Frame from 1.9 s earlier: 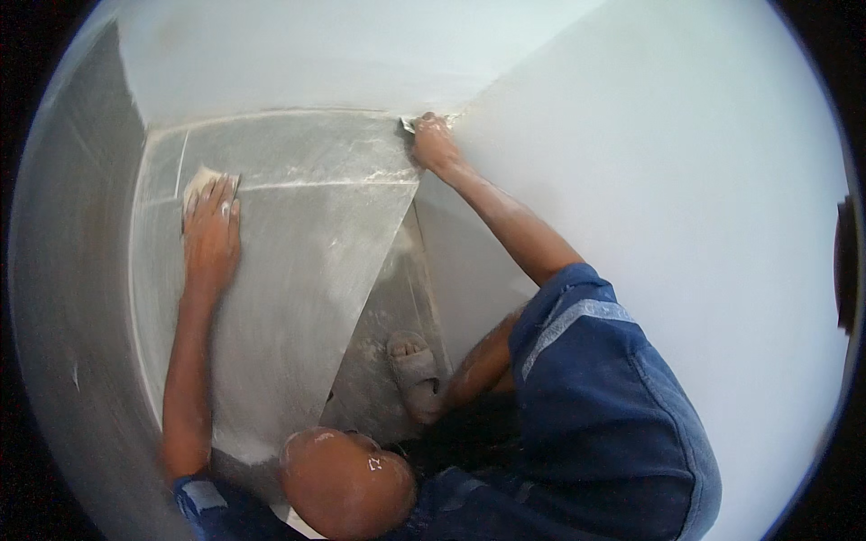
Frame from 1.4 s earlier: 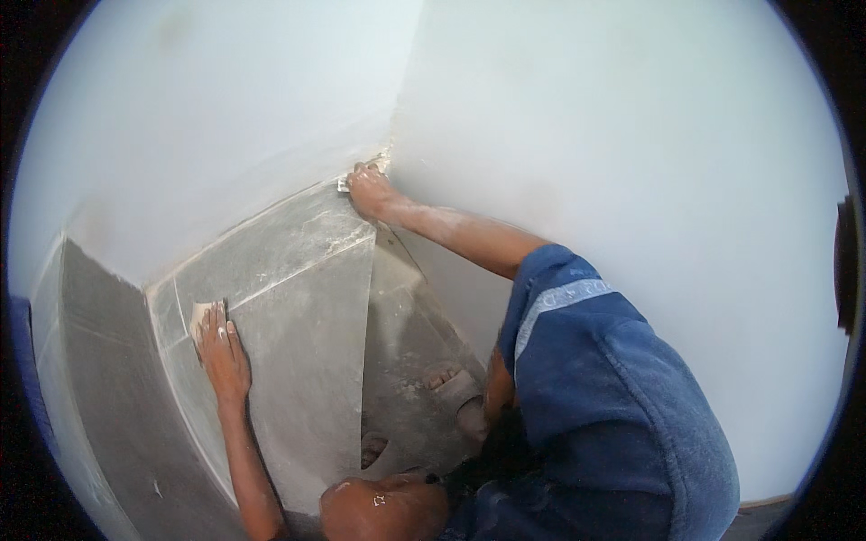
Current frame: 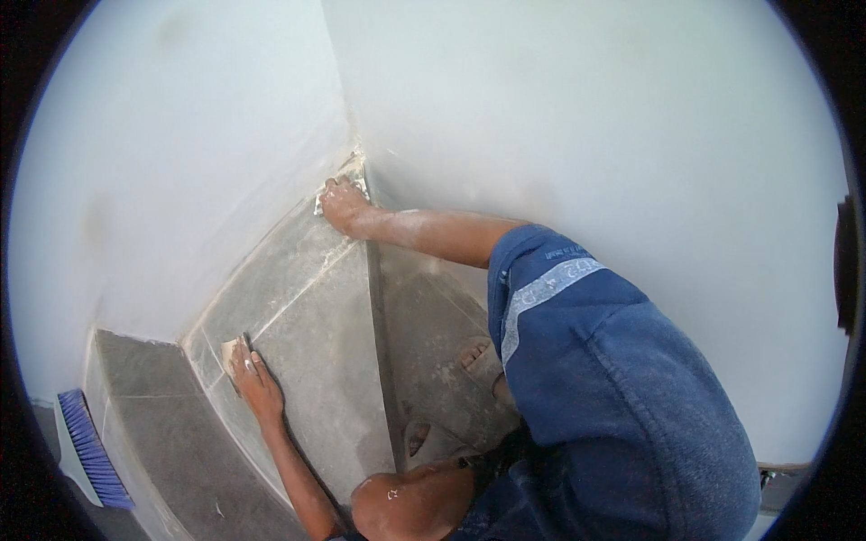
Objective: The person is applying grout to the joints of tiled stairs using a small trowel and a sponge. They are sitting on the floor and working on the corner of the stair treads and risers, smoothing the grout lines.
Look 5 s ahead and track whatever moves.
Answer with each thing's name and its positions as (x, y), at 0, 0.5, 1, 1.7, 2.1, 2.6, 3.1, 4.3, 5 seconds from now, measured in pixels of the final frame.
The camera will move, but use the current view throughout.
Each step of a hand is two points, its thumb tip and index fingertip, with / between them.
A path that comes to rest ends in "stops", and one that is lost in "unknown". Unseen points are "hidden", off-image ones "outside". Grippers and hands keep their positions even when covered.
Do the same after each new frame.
metal scraper blade with white smears: (334, 196) (333, 191) (334, 168) (348, 146) (346, 148) (343, 160) (326, 176) (347, 167) (342, 155)
right hand: (336, 203)/(333, 195) (334, 206)/(331, 200) (327, 182)/(333, 183) (353, 147)/(355, 139) (350, 155)/(353, 142) (346, 160)/(350, 151) (334, 176)/(336, 168) (351, 167)/(351, 156) (348, 161)/(348, 146)

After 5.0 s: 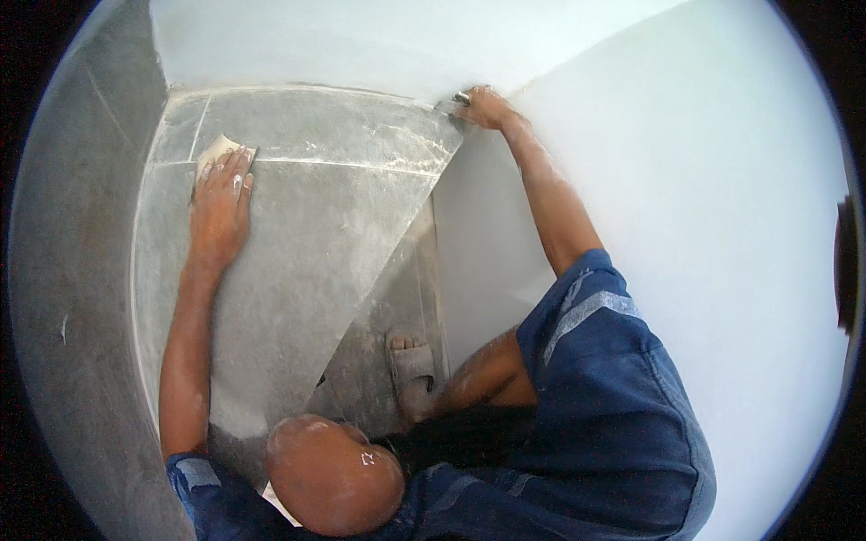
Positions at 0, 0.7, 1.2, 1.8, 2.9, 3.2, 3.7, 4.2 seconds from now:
metal scraper blade with white smears: (452, 104) (450, 111) (454, 113) (430, 122) (458, 116) (419, 146) (409, 131) (393, 176)
flat scraper loaded with cream grout: hidden hidden (220, 161) (224, 161) (234, 157) (227, 162) (197, 171) (201, 167)
right hand: (453, 113)/(460, 104) (455, 120)/(462, 113) (455, 118)/(459, 111) (433, 131)/(445, 125) (447, 124)/(461, 118) (424, 153)/(445, 151) (401, 146)/(415, 143) (410, 183)/(398, 172)

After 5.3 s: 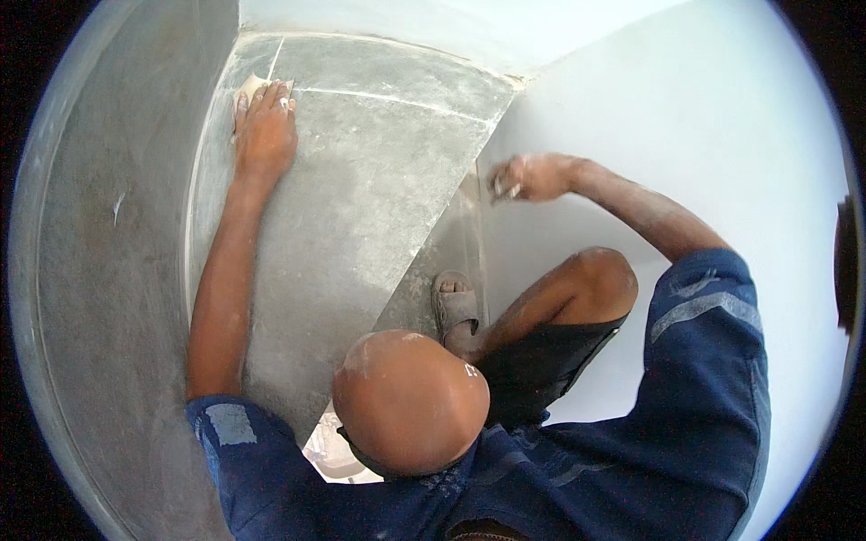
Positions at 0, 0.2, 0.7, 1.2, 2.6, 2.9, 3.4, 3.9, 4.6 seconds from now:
metal scraper blade with white smears: (502, 187) (473, 95) (405, 110) (357, 104) (239, 154) (259, 108) (424, 188) (409, 102) (266, 68)
flat scraper loaded with cream grout: (261, 97) (252, 102) (256, 103) (256, 106) (223, 260) (221, 259) (230, 251) (226, 252) (237, 249)
left hand: (289, 105)/(279, 86) (280, 108)/(270, 90) (280, 111)/(269, 91) (281, 117)/(272, 98) (260, 266)/(236, 248) (261, 263)/(236, 241) (262, 261)/(241, 237) (266, 264)/(245, 234) (275, 258)/(254, 230)
right hand: (506, 200)/(493, 195) (469, 107)/(457, 93) (408, 130)/(408, 97) (363, 116)/(366, 103) (252, 127)/(246, 137) (281, 97)/(277, 101) (438, 179)/(412, 188) (412, 115)/(402, 103) (254, 90)/(266, 66)

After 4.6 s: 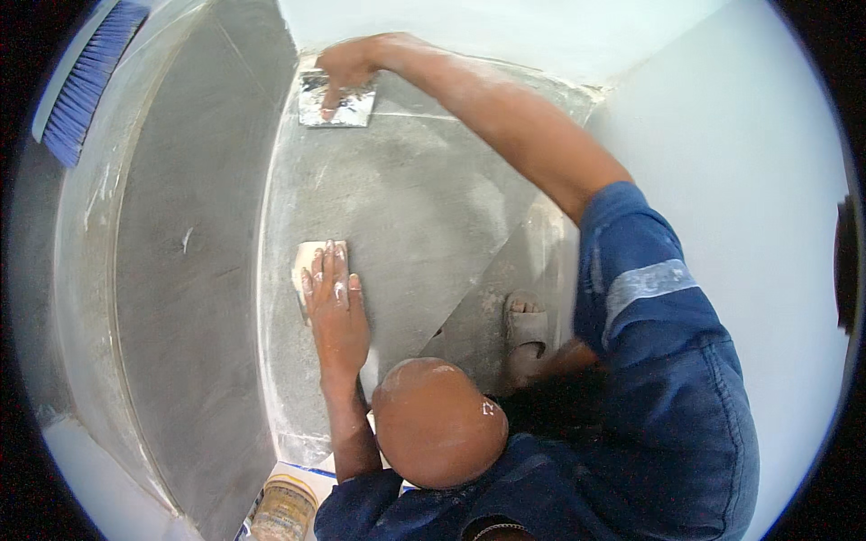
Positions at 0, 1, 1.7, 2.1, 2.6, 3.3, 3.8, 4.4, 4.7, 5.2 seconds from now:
metal scraper blade with white smears: (337, 97) (492, 259) (447, 90) (346, 77) (344, 81) (355, 81) (334, 87) (324, 64) (300, 62) (307, 74)
flat scraper loaded with cream grout: (319, 266) (291, 279) (308, 269) (314, 266) (320, 263) (333, 254) (339, 254) stops
left hand: (353, 276)/(335, 250) (305, 293)/(298, 277) (325, 281)/(316, 262) (339, 278)/(328, 255) (344, 276)/(336, 253) (364, 269)/(355, 243) (365, 270)/(359, 246) (372, 269)/(363, 240) stops
right hand: (328, 120)/(337, 93) (493, 279)/(481, 249) (418, 89)/(445, 73) (318, 74)/(359, 61) (321, 73)/(352, 57) (333, 71)/(366, 60) (308, 82)/(342, 62) (307, 71)/(321, 55) (307, 69)/(315, 60) (314, 77)/(319, 71)

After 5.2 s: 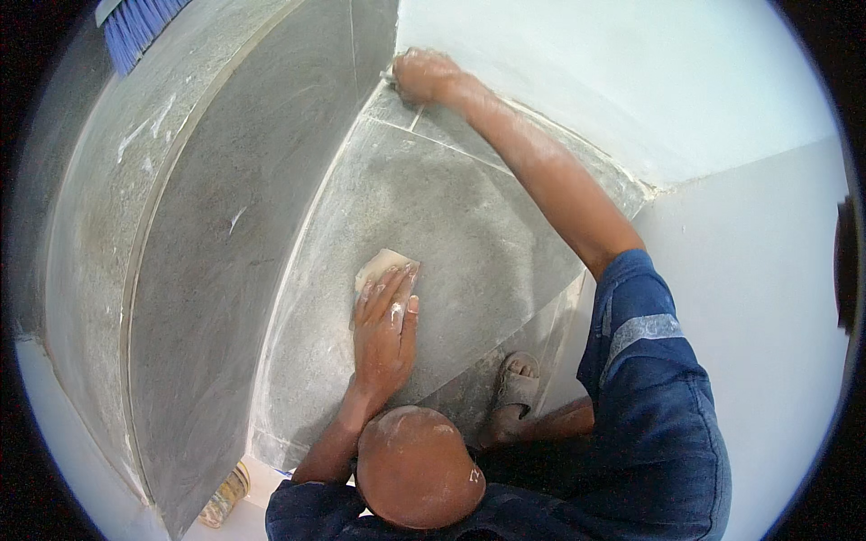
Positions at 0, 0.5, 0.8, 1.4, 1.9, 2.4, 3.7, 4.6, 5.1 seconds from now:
metal scraper blade with white smears: (396, 81) (406, 97) (404, 84) (410, 93) (389, 128) (389, 164) (370, 155) (327, 262) (321, 283)
flat scraper loaded with cream grout: (387, 275) (387, 276) (380, 284) (389, 283) (387, 284) hidden (436, 312) (426, 312) (421, 320)
right hand: (403, 88)/(408, 82) (416, 96)/(420, 91) (395, 94)/(420, 85) (386, 102)/(409, 84) (362, 135)/(376, 102) (363, 155)/(382, 129) (336, 156)/(359, 139) (296, 249)/(317, 217) (288, 273)/(302, 241)

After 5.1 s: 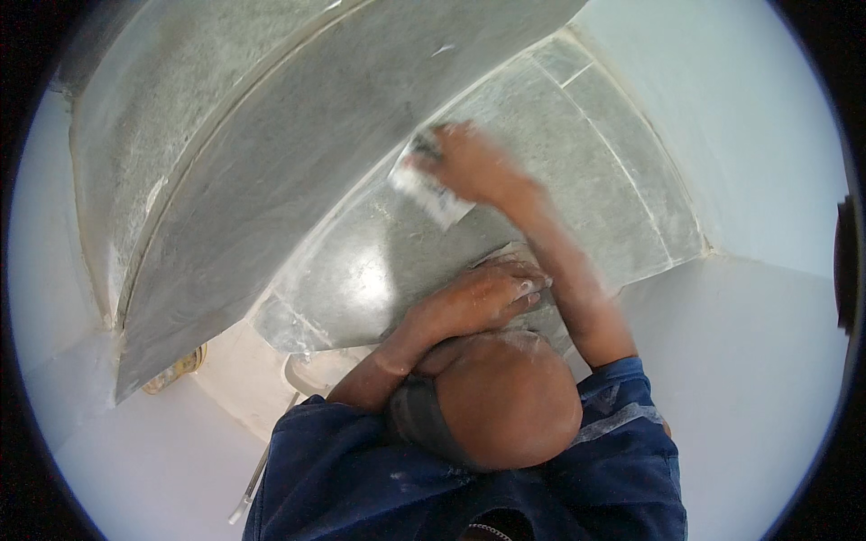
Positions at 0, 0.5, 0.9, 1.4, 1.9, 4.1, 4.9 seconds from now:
metal scraper blade with white smears: (432, 184) (400, 205) (352, 264) (364, 228) (325, 287) (609, 193) (516, 313)
flat scraper loaded with cream grout: (511, 265) (517, 261) (521, 259) (512, 261) (499, 264) (447, 235) (448, 228)
left hand: (534, 297)/(536, 283) (528, 305)/(537, 286) (497, 305)/(504, 283) (516, 301)/(540, 267) (474, 329)/(499, 281) (460, 271)/(465, 235) (456, 257)/(463, 227)
right hand: (407, 157)/(431, 137) (377, 183)/(403, 164) (351, 229)/(363, 210) (344, 239)/(361, 213) (321, 278)/(313, 252) (603, 186)/(614, 170) (529, 305)/(517, 273)

